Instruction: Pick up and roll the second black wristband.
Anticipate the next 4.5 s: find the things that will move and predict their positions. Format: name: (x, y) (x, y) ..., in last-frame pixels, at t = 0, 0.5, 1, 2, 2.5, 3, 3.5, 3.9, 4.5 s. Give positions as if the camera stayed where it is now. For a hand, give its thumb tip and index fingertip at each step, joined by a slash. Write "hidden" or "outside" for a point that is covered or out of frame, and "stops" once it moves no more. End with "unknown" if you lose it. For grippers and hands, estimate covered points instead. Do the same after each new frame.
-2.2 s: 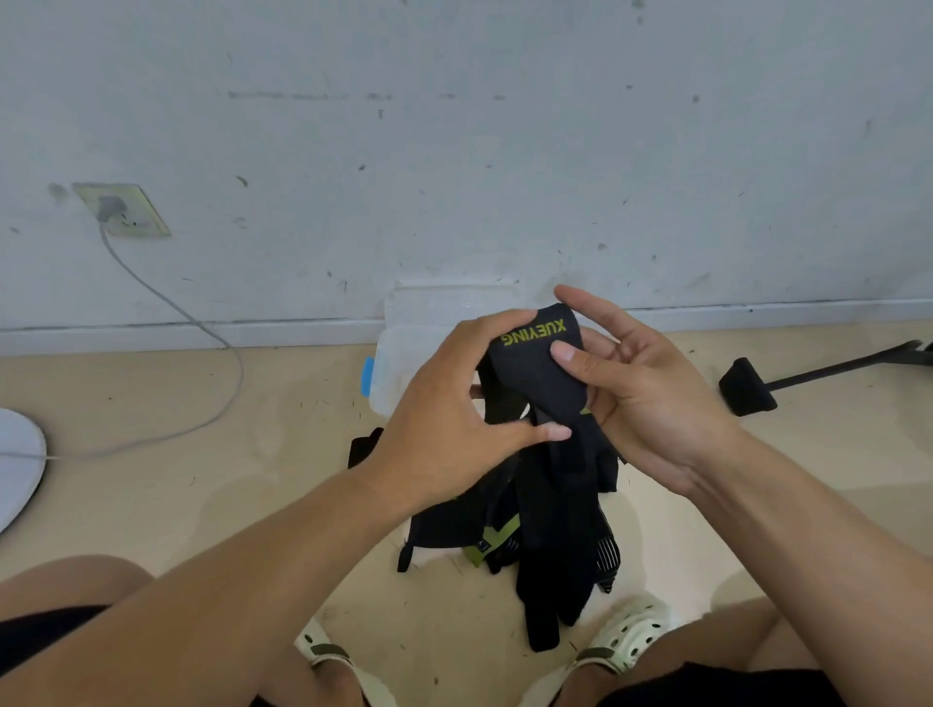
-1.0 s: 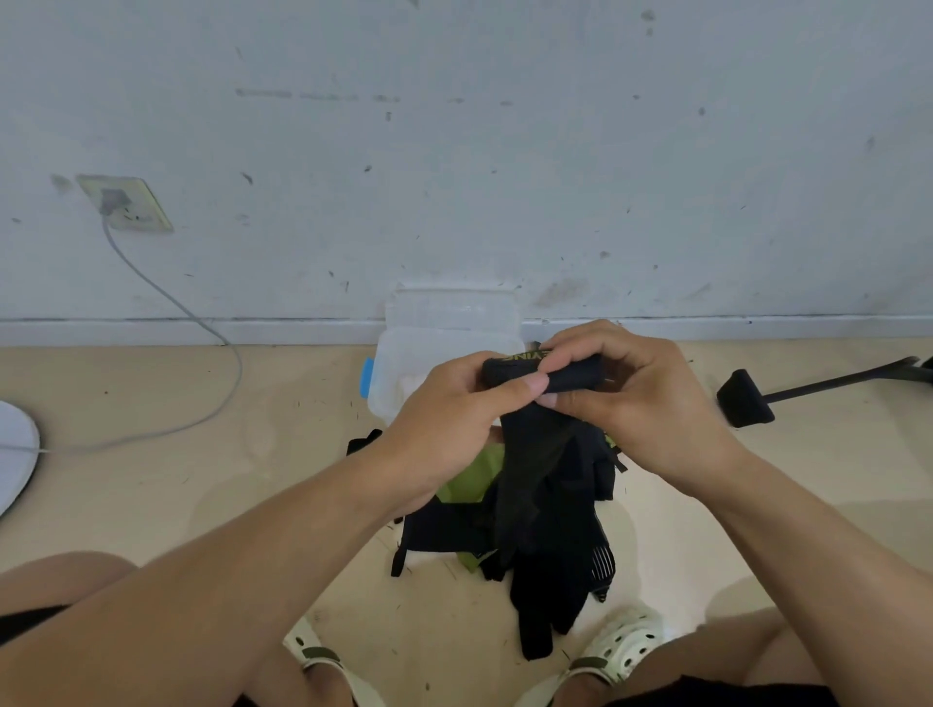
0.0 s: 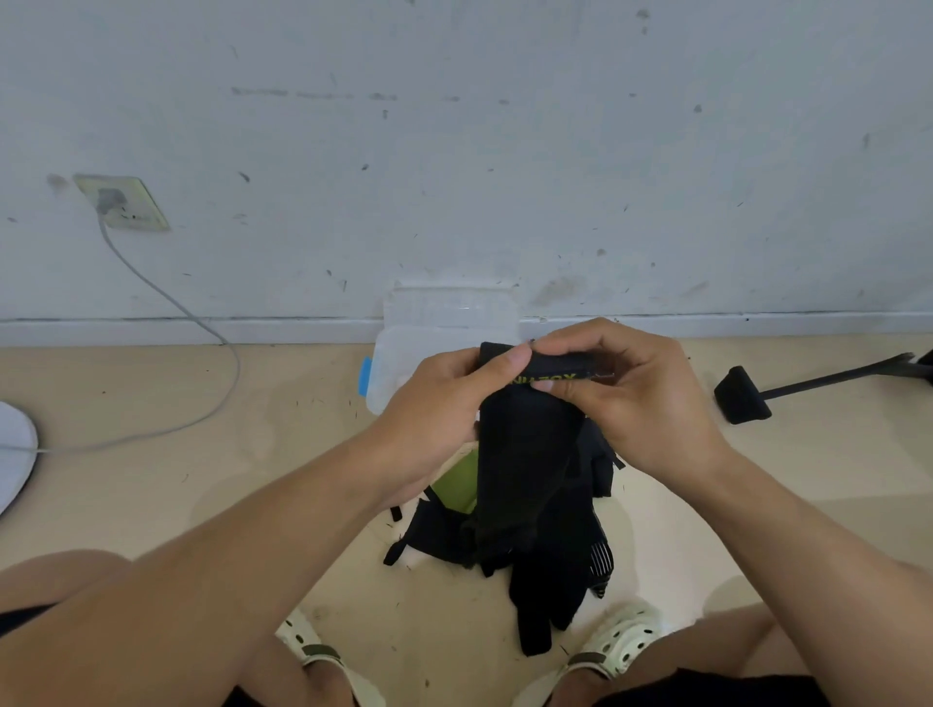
black wristband with yellow XUEYING lettering: (531, 399) (528, 388) (530, 397) (527, 386) (514, 387) (516, 386) (512, 395) (504, 375) (504, 382)
left hand: (516, 349)/(541, 361) (511, 369)/(521, 354) (524, 340)/(541, 356) (520, 325)/(544, 341) (516, 364)/(507, 340) (532, 353)/(507, 323) (510, 339)/(527, 354) (512, 362)/(499, 321) (509, 378)/(508, 316)
right hand: (538, 386)/(541, 354) (546, 397)/(535, 348) (537, 384)/(543, 345) (544, 367)/(558, 333) (540, 376)/(537, 317) (545, 363)/(535, 328) (533, 394)/(532, 356) (532, 377)/(524, 310) (517, 373)/(533, 304)

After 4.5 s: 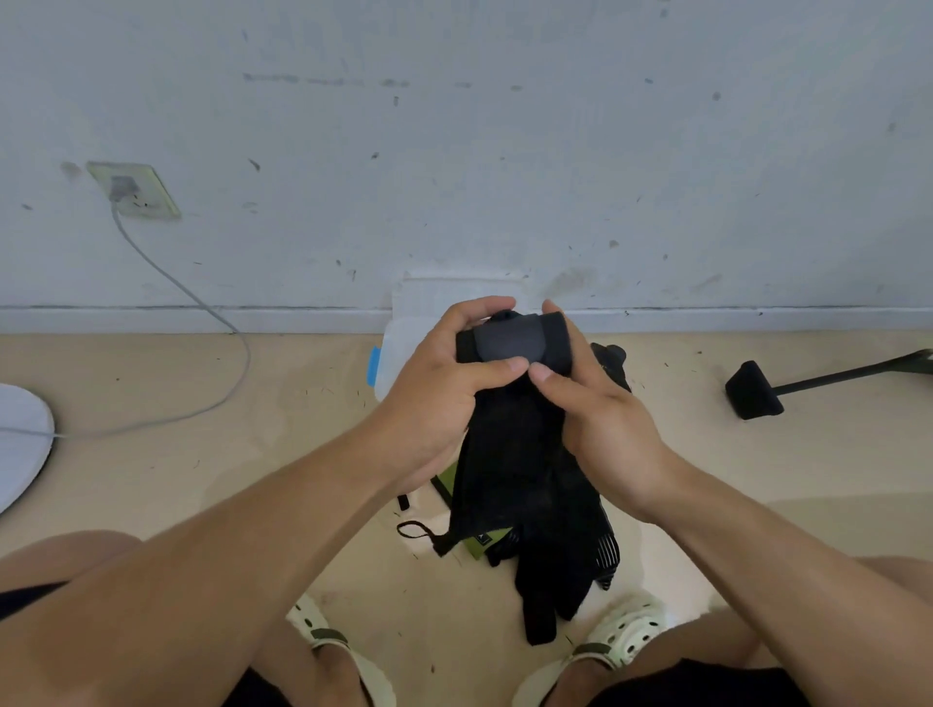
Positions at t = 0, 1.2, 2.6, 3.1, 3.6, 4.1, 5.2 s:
left hand: (519, 368)/(520, 305) (530, 365)/(514, 309) (528, 346)/(516, 319) (533, 362)/(524, 321) (533, 334)/(522, 328) (537, 354)/(521, 315) (520, 361)/(499, 313)
right hand: (528, 363)/(544, 293) (545, 346)/(524, 313) (540, 366)/(541, 295) (524, 381)/(545, 287) (533, 395)/(539, 308) (560, 341)/(545, 286) (549, 340)/(511, 319)

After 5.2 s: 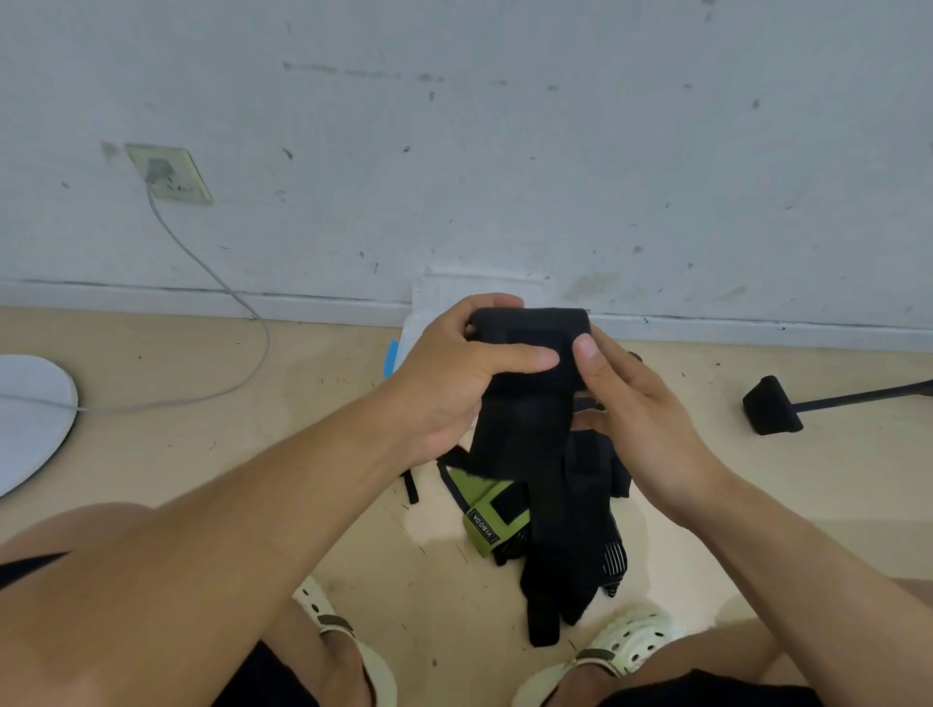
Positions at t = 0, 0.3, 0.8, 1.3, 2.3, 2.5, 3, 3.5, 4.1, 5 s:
black wristband with yellow XUEYING lettering: (529, 361) (535, 368) (532, 365) (549, 374) (483, 401) (465, 394) (442, 390) (464, 389) (469, 400) (457, 399)
left hand: (550, 361)/(529, 311) (558, 351)/(537, 323) (538, 318)/(538, 329) (561, 391)/(556, 327) (449, 386)/(478, 383) (419, 390)/(447, 382) (401, 363)/(436, 375) (514, 384)/(507, 376) (508, 373)/(498, 376) (471, 344)/(456, 334)
right hand: (582, 341)/(543, 318) (575, 350)/(555, 323) (561, 391)/(561, 328) (569, 335)/(567, 314) (476, 377)/(483, 331) (450, 377)/(466, 344) (433, 373)/(459, 332) (454, 429)/(487, 322) (451, 457)/(456, 399) (442, 439)/(480, 395)

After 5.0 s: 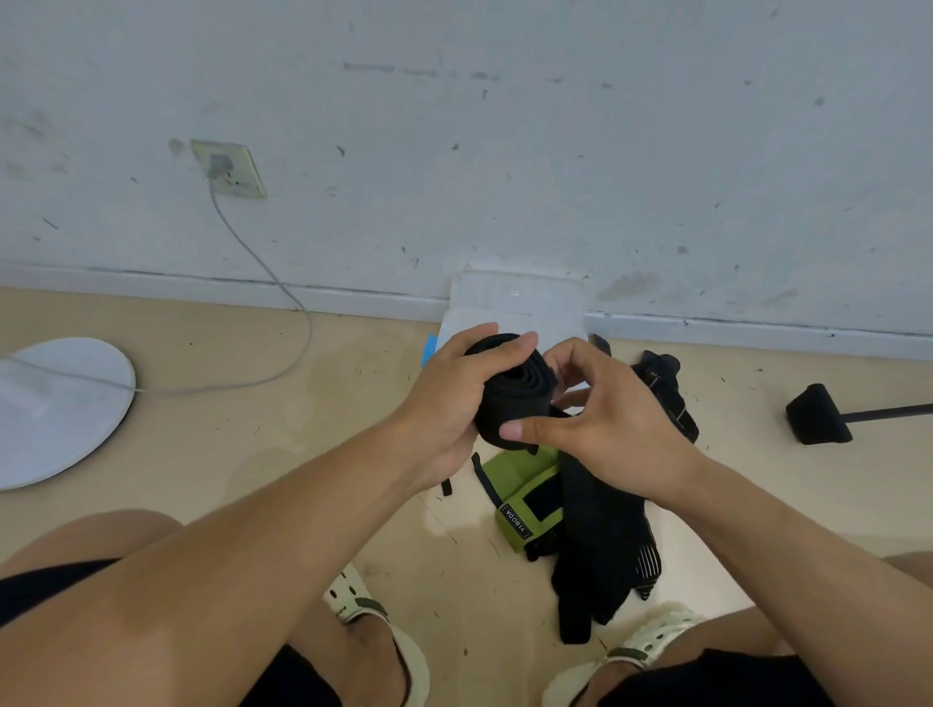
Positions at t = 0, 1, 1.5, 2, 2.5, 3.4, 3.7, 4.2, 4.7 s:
black wristband with yellow XUEYING lettering: (513, 391) (494, 384) (506, 383) (502, 388) (481, 386) (469, 412) (462, 398) (482, 430) (493, 446)
left hand: (533, 337)/(510, 328) (503, 336)/(502, 336) (548, 367)/(525, 352) (544, 366)/(517, 355) (509, 349)/(486, 358) (453, 379)/(460, 385) (467, 371)/(465, 392) (490, 406)/(472, 409) (441, 392)/(447, 439)
right hand: (500, 429)/(535, 388) (503, 427)/(519, 407) (502, 406)/(539, 323) (482, 460)/(525, 338) (486, 441)/(488, 380) (455, 424)/(468, 401) (462, 396)/(461, 402) (480, 439)/(476, 428) (493, 471)/(510, 409)

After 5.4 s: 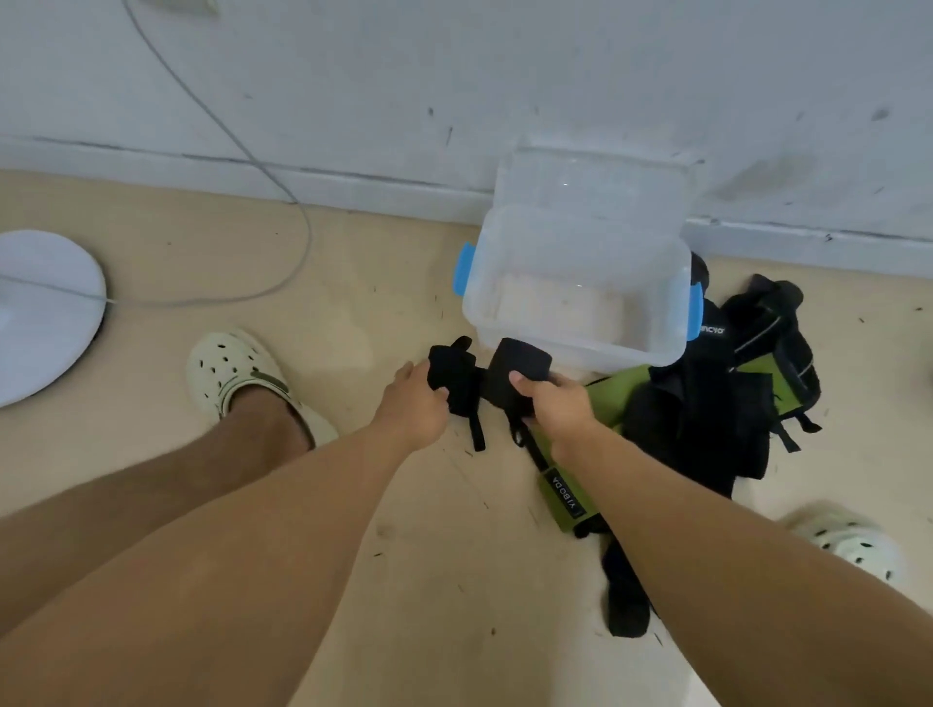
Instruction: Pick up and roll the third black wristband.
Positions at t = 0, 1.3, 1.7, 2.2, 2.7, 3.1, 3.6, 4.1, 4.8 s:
black wristband with yellow XUEYING lettering: (516, 375) (496, 394) (495, 392) (495, 394) (495, 394) (495, 394) (495, 394) (495, 394) hidden
black wristband with white logo: (707, 408) (707, 408) (707, 408) (707, 408) (707, 408) (698, 436) (684, 424) outside (863, 406)
black wristband with white logo: (650, 430) (650, 430) (650, 430) (652, 452) (651, 463) (643, 517) (647, 533) outside (894, 618)
left hand: (439, 387)/(425, 362) (448, 379)/(434, 367) (446, 381)/(427, 367) (593, 455)/(584, 433) (594, 470)/(583, 468) (634, 478)/(623, 453) (652, 500)/(660, 504) (923, 432)/outside (923, 494)/(911, 423)
right hand: (510, 380)/(523, 374) (505, 388)/(527, 386) (509, 386)/(525, 384) (611, 474)/(677, 461) (636, 499)/(634, 482) (704, 526)/(683, 513) (707, 445)/(702, 460) outside outside

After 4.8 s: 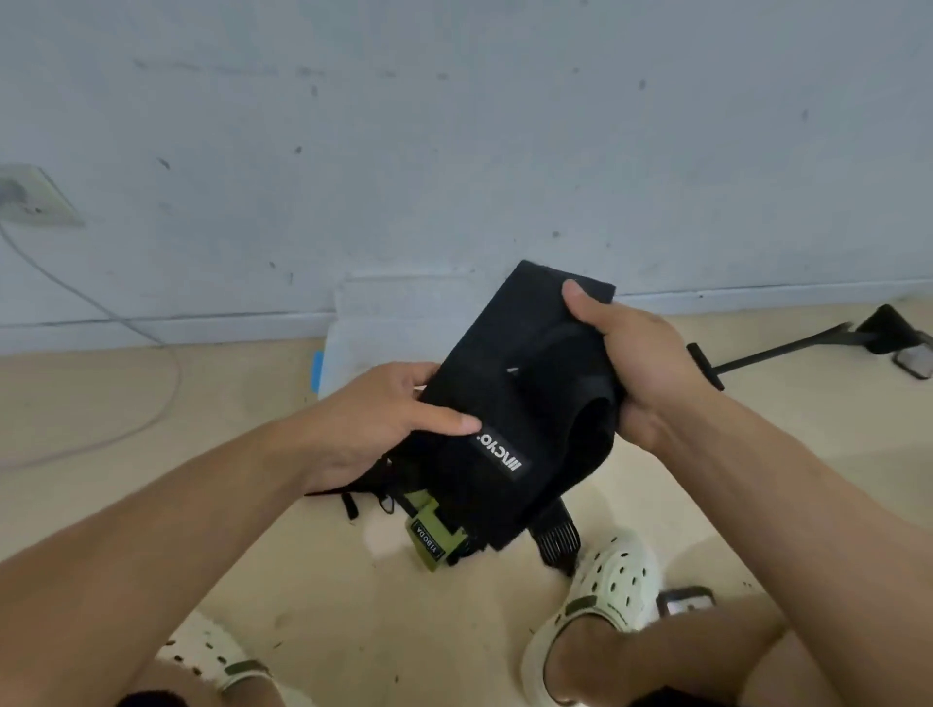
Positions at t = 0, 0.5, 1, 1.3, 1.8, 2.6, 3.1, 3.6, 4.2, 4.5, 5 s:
black wristband with white logo: (518, 401) (482, 387) (428, 474) (450, 468) (480, 417) (485, 447) (479, 508) (523, 448) (506, 455) (491, 462) (447, 459)
black wristband with white logo: (415, 466) (337, 421) (324, 474) (352, 423) (369, 387) (373, 408) (382, 408) (409, 396) (394, 408) (367, 392) (373, 372)
left hand: (477, 428)/(489, 400) (395, 365)/(393, 340) (408, 395)/(404, 366) (351, 371)/(374, 364) (378, 351)/(382, 368) (364, 355)/(380, 354) (367, 341)/(370, 338) (397, 381)/(402, 374) (402, 379)/(414, 362) (361, 372)/(373, 351) (390, 375)/(391, 345)
right hand: (557, 291)/(542, 313) (504, 333)/(537, 382) (407, 471)/(427, 458) (423, 450)/(444, 449) (460, 401)/(470, 400) (448, 377)/(457, 413) (416, 440)/(415, 435) (464, 353)/(446, 358) (440, 384)/(429, 395) (440, 395)/(428, 368) (434, 405)/(445, 393)

